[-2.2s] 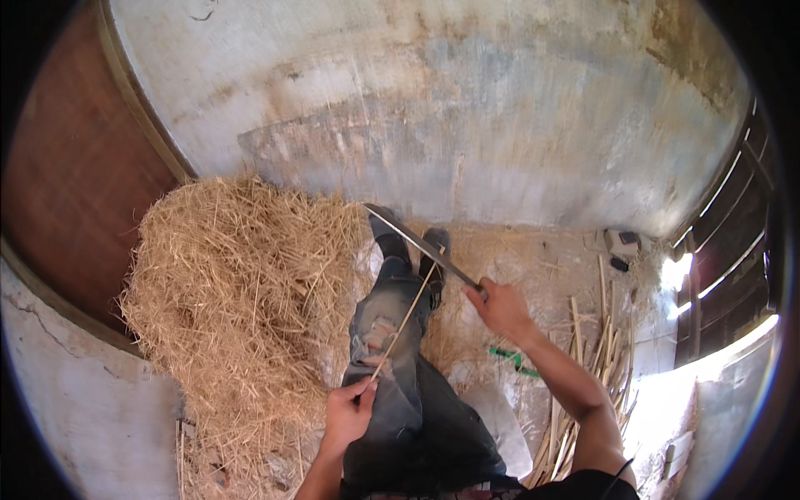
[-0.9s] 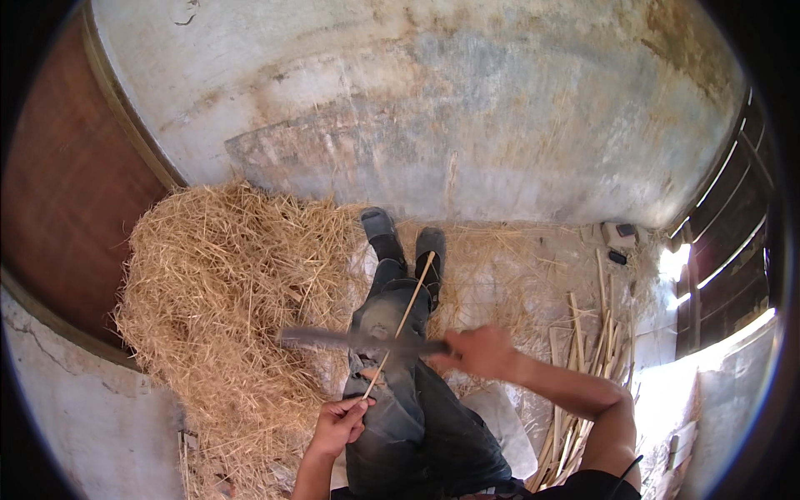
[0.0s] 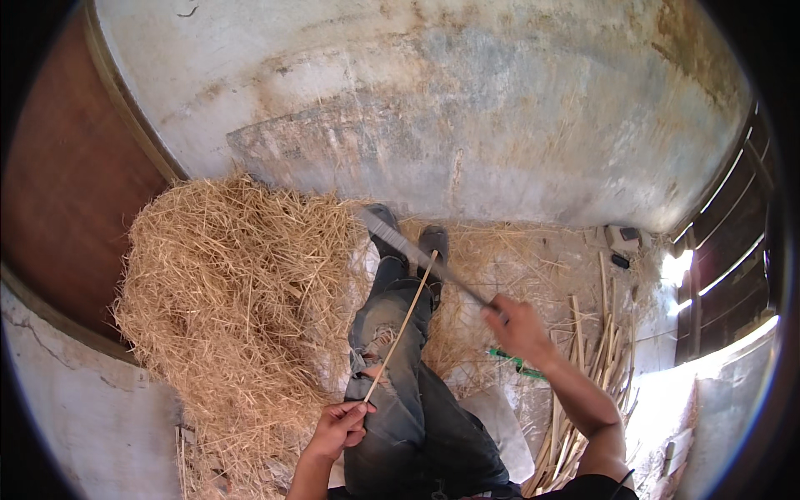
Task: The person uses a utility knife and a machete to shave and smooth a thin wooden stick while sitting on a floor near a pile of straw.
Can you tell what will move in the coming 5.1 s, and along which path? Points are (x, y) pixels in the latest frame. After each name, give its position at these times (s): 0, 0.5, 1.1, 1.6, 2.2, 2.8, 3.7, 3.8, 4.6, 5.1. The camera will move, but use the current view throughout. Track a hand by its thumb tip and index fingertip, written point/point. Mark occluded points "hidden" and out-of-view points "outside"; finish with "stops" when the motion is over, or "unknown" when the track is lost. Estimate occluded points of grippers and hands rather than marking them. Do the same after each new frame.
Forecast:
thin wooden stick: (399, 335) (394, 328) (391, 330) (388, 331) (386, 337) (386, 340) (399, 356) (395, 350) (389, 344) (384, 350)
machete: (434, 266) (403, 269) (418, 256) (430, 227) (412, 265) (412, 265) (424, 224) (431, 279) (371, 302) (422, 269)
left hand: (362, 406)/(373, 411) (362, 399)/(373, 403) (355, 405)/(366, 409) (352, 406)/(363, 412) (348, 409)/(352, 405) (346, 415)/(349, 410) (395, 367)/(397, 353) (395, 357)/(397, 346) (390, 351)/(392, 348) (384, 358)/(391, 360)
right hand: (484, 312)/(496, 312) (448, 310)/(467, 307) (462, 297)/(475, 307) (464, 289)/(465, 305) (453, 305)/(470, 305) (455, 298)/(471, 306) (411, 319)/(428, 311) (419, 325)/(437, 318) (423, 349)/(439, 341) (475, 322)/(485, 325)

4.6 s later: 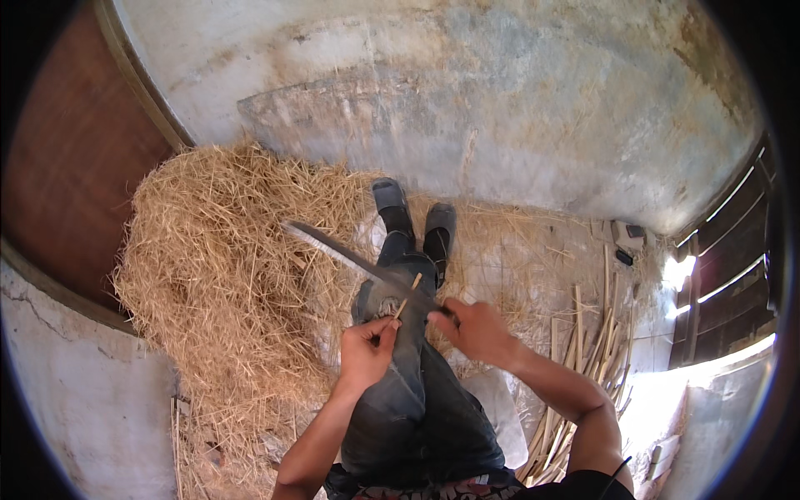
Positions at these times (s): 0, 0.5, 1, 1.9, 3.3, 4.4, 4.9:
thin wooden stick: (395, 319) (390, 325) (397, 325) (385, 345) (390, 335) stops
machete: (379, 275) (433, 245) (390, 279) (483, 236) (383, 284) (399, 294) (387, 291)
left hand: (395, 326)/(398, 324) (389, 332)/(395, 336) (396, 333)/(394, 327) (382, 350)/(380, 344) (390, 345)/(392, 334) stops
right hand: (429, 325)/(445, 318) (482, 301)/(492, 305) (439, 331)/(457, 325) (486, 269)/(494, 276) (435, 337)/(449, 328) (453, 347)/(463, 343) (436, 342)/(452, 335)

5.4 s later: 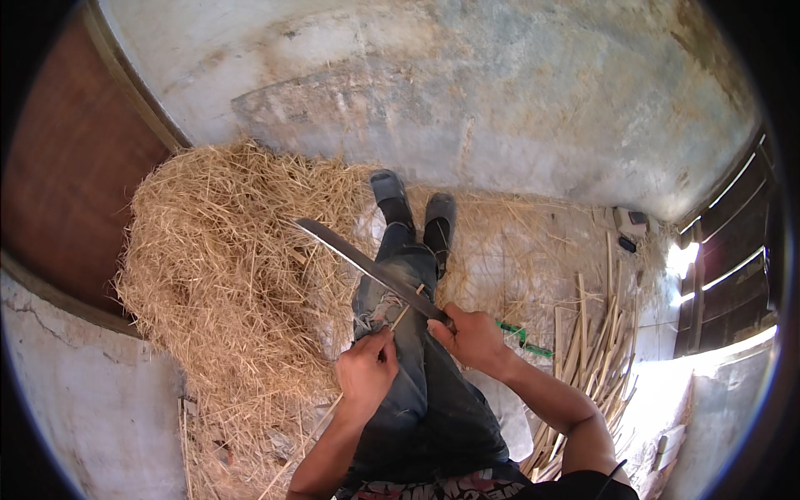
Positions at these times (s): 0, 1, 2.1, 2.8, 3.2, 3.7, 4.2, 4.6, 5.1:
thin wooden stick: (390, 331) (389, 329) (384, 340) (386, 342) (382, 342) (382, 339) (386, 371) (364, 376) (391, 350)
machete: (381, 275) (377, 278) (469, 218) (497, 217) (524, 266) (530, 274) stops
left hand: (386, 339)/(388, 333) (388, 337)/(388, 332) (384, 345)/(385, 342) (389, 348)/(390, 345) (382, 349)/(384, 348) (385, 345)/(388, 344) (386, 379)/(390, 371) (364, 383)/(369, 377) (393, 357)/(398, 350)
right hand: (430, 330)/(444, 323) (429, 333)/(442, 324) (453, 296)/(469, 303) (479, 270)/(485, 275) (528, 292)/(539, 285) (501, 339)/(507, 330) (517, 313)/(521, 305) (488, 324)/(495, 312) (505, 326)/(511, 322)

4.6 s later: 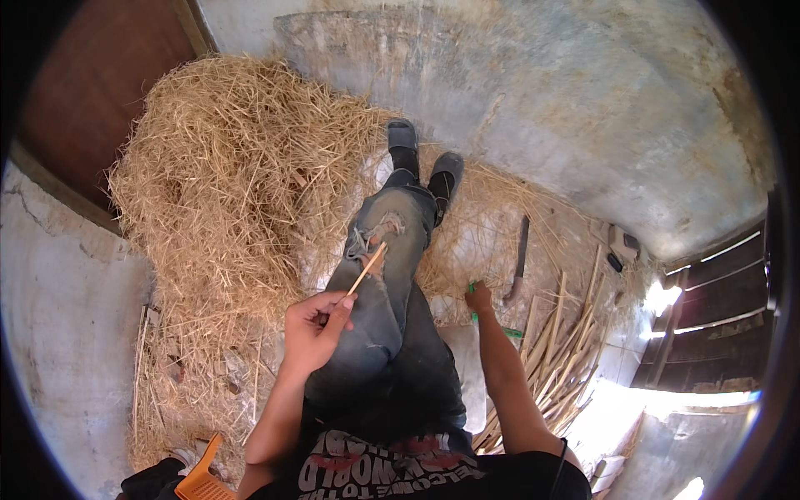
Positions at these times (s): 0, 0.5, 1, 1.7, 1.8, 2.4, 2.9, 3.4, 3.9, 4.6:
thin wooden stick: (350, 294) (385, 271) (413, 358) (390, 209) (385, 195) (325, 114) (359, 127) (359, 126) (361, 123) (383, 137)
green utility knife: (471, 294) (500, 284) (542, 457) (485, 175) (475, 180) (352, 58) (404, 30) (365, 23) (359, 31) (387, 56)
left hand: (349, 300)/(355, 297) (387, 278)/(392, 274) (446, 350)/(452, 338) (313, 319)/(329, 309) (309, 313)/(327, 304) (296, 166)/(316, 168) (339, 150)/(356, 149) (338, 155)/(355, 150) (333, 162)/(352, 158) (361, 167)/(374, 154)
right hand: (468, 294)/(477, 285) (485, 299)/(491, 297) (479, 317)/(478, 302) (494, 152)/(476, 155) (491, 157)/(472, 163) (389, 73)/(401, 72) (444, 97)/(448, 94) (413, 130)/(413, 114) (405, 135)/(403, 124) (397, 167)/(411, 170)

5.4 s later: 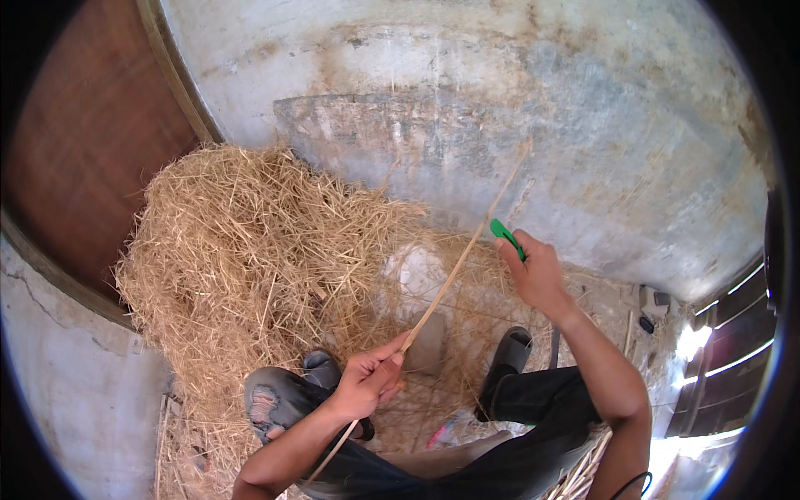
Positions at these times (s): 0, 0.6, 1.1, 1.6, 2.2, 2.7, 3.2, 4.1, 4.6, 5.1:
thin wooden stick: (435, 302) (429, 290) (446, 305) (450, 298) (457, 311) (417, 301) (412, 315) (417, 310) (417, 314) (413, 318)
green utility knife: (508, 239) (516, 225) (524, 229) (593, 217) (507, 254) (463, 308) (449, 315) (459, 306) (467, 293) (455, 309)
left hand: (398, 357)/(413, 331) (384, 362)/(396, 331) (400, 375)/(409, 344) (383, 380)/(399, 351) (416, 373)/(432, 342) (397, 348)/(412, 323) (395, 357)/(407, 328) (381, 364)/(406, 346) (377, 369)/(403, 354) (375, 367)/(404, 355)
right hand: (501, 244)/(507, 247) (503, 236)/(503, 245) (505, 234)/(504, 239) (578, 204)/(572, 210) (486, 259)/(473, 276) (455, 321)/(468, 322) (445, 330)/(462, 323) (449, 317)/(468, 316) (464, 297)/(474, 306) (446, 322)/(462, 320)

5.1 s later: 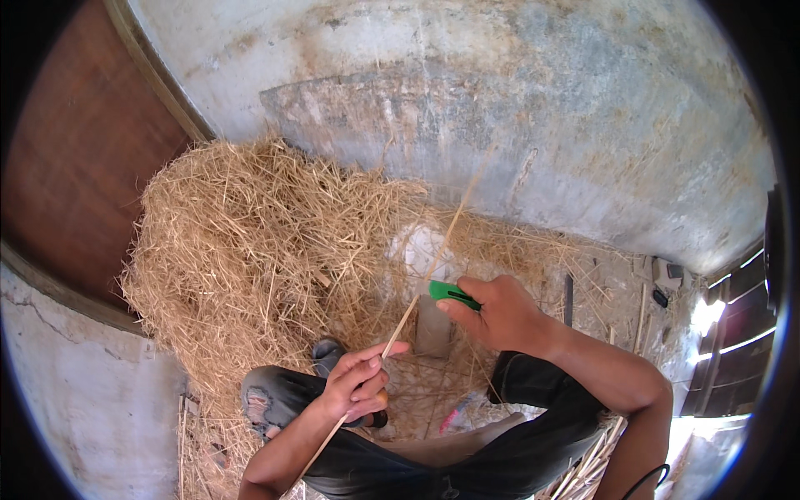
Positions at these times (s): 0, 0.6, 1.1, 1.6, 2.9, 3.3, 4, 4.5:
thin wooden stick: (411, 306) (411, 310) (403, 306) (403, 311) (419, 319) (426, 317) (439, 317) (432, 322)
green utility knife: (455, 295) (593, 172) (447, 299) (449, 297) (521, 203) (535, 209) (537, 219) (602, 177)
left hand: (374, 360)/(404, 345) (363, 374)/(396, 361) (367, 360)/(398, 343) (369, 363)/(400, 350) (385, 366)/(409, 348) (384, 371)/(409, 352) (396, 374)/(415, 354) (392, 376)/(411, 354)
right hand: (445, 310)/(464, 306) (591, 176)/(590, 206) (443, 308)/(461, 306) (451, 296)/(464, 295) (510, 206)/(520, 221) (521, 218)/(535, 243) (525, 223)/(519, 211) (571, 178)/(574, 191)

